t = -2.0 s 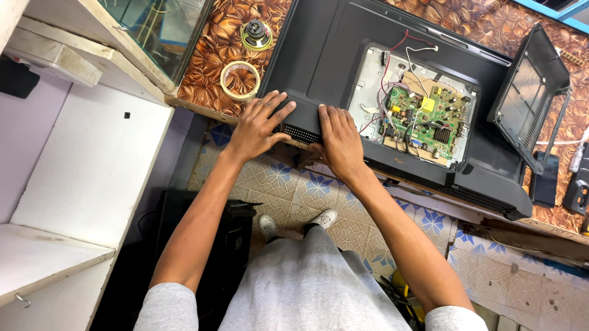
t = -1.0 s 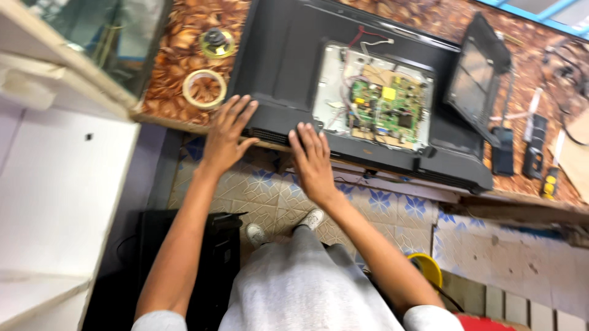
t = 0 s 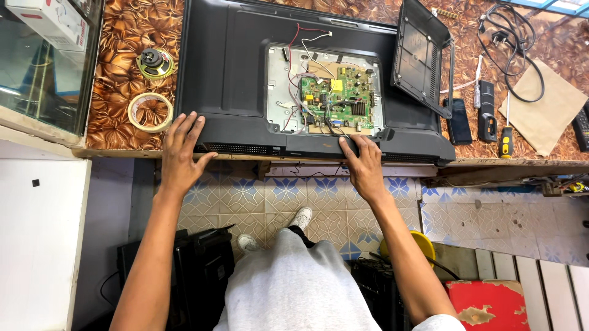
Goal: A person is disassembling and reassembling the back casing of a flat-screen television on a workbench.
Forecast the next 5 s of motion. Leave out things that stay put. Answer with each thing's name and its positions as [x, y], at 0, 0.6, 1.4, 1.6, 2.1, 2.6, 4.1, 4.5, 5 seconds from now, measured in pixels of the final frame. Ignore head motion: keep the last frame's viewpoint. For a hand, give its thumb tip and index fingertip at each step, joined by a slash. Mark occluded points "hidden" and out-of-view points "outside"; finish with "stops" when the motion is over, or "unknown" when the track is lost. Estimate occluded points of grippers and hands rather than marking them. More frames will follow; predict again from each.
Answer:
left hand: [217, 152]/[205, 118] [216, 152]/[205, 118] [215, 153]/[204, 118] [215, 152]/[204, 118] [218, 155]/[206, 120] [227, 155]/[210, 120] [309, 182]/[323, 169] [356, 165]/[364, 147] [355, 161]/[363, 146]
right hand: [344, 158]/[341, 139] [344, 155]/[341, 137] [314, 155]/[317, 139] [314, 155]/[317, 140] [321, 159]/[321, 142] [397, 164]/[408, 128] [388, 173]/[405, 155] [440, 160]/[430, 166] [433, 156]/[427, 164]

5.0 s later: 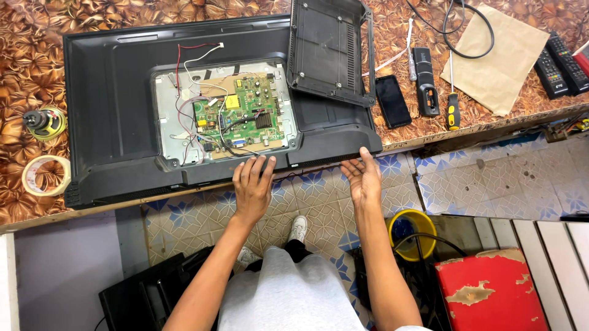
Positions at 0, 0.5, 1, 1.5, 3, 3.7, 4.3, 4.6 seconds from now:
left hand: [273, 174]/[274, 159] [273, 176]/[274, 161] [302, 176]/[286, 155] [324, 163]/[312, 123] [313, 131]/[311, 123] [308, 141]/[307, 120] [243, 157]/[226, 132] [155, 198]/[126, 155]
right hand: [364, 148]/[362, 157] [348, 158]/[342, 164] [329, 173]/[323, 178] [332, 163]/[333, 122] [342, 134]/[327, 122] [327, 148]/[328, 116] [351, 156]/[350, 122] [350, 158]/[350, 122]

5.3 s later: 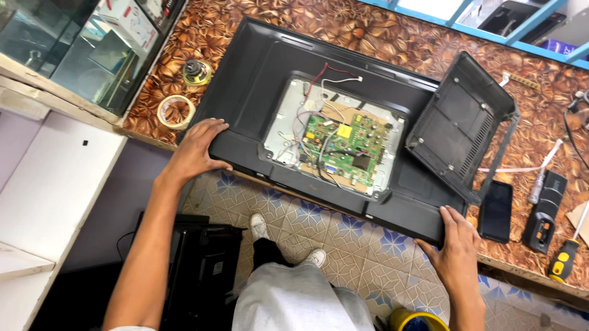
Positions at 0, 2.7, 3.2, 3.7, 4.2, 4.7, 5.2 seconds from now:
black and yellow screwdriver: [572, 243] hidden hidden [368, 191] [283, 154] [280, 162] [272, 165]
small speaker with yellow metal frame: [196, 73] [252, 88] [256, 93] stops
left hand: [231, 171]/[228, 126] [240, 89]/[248, 72] [248, 88]/[250, 85] [236, 71]/[233, 66] [225, 92]/[226, 93] [215, 104]/[217, 102] [196, 103]/[202, 105]

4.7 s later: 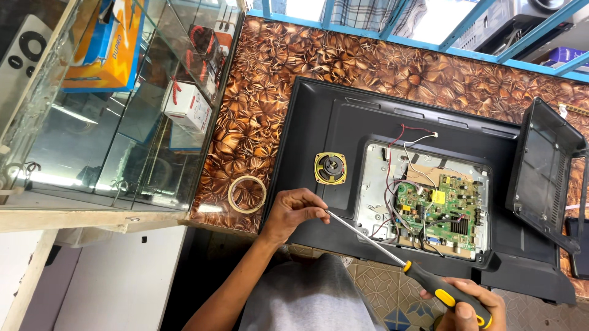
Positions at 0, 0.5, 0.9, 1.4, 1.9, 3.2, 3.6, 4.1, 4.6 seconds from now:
black and yellow screwdriver: [408, 267] [395, 267] [382, 266] [375, 258] [344, 230] [239, 241] stops
left hand: [326, 212]/[325, 208] [307, 216]/[310, 214] [294, 215]/[297, 213] [294, 219]/[294, 217] [244, 228]/[245, 225] [258, 239]/[253, 230] [259, 240]/[253, 230] [259, 239]/[254, 229] [253, 236]/[253, 233]
right hand: [461, 300]/[463, 288] [446, 296]/[450, 281] [428, 300]/[428, 280] [423, 288]/[426, 276] [394, 234]/[415, 217] [256, 258]/[247, 239] [261, 254]/[253, 236] [254, 267]/[243, 258] [252, 259]/[245, 244]

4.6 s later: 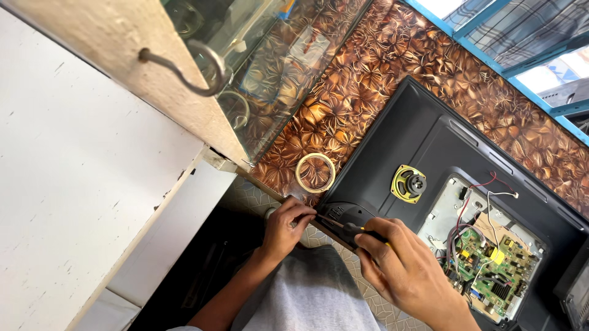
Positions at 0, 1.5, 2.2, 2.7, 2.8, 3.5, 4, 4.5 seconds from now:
black and yellow screwdriver: [352, 231] [344, 221] [340, 222] [352, 223] [344, 220] [347, 220] [347, 225] [353, 217]
right hand: [360, 253]/[360, 237] [362, 233]/[351, 203] [343, 230]/[360, 202] [376, 247]/[332, 214] [361, 235]/[353, 203] [346, 233]/[360, 202] [359, 252]/[327, 221] [372, 240]/[345, 204]

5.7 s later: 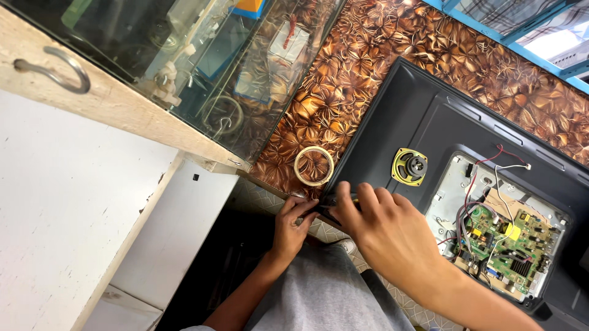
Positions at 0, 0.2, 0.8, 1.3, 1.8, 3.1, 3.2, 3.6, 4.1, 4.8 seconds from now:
black and yellow screwdriver: [335, 201] [340, 205] [345, 210] [415, 259] hidden [471, 278] [466, 275] [458, 278] stops
left hand: [317, 213]/[317, 199] [317, 213]/[318, 197] [317, 213]/[318, 200] [318, 214]/[320, 200] [407, 172]/[420, 164] [382, 207]/[386, 204] [381, 208]/[384, 204] [373, 212]/[372, 209] [378, 219]/[378, 217] [373, 224]/[373, 221]
right hand: [334, 213]/[346, 189] [365, 230]/[322, 196] [346, 236]/[338, 208] [458, 283]/[474, 268] unknown

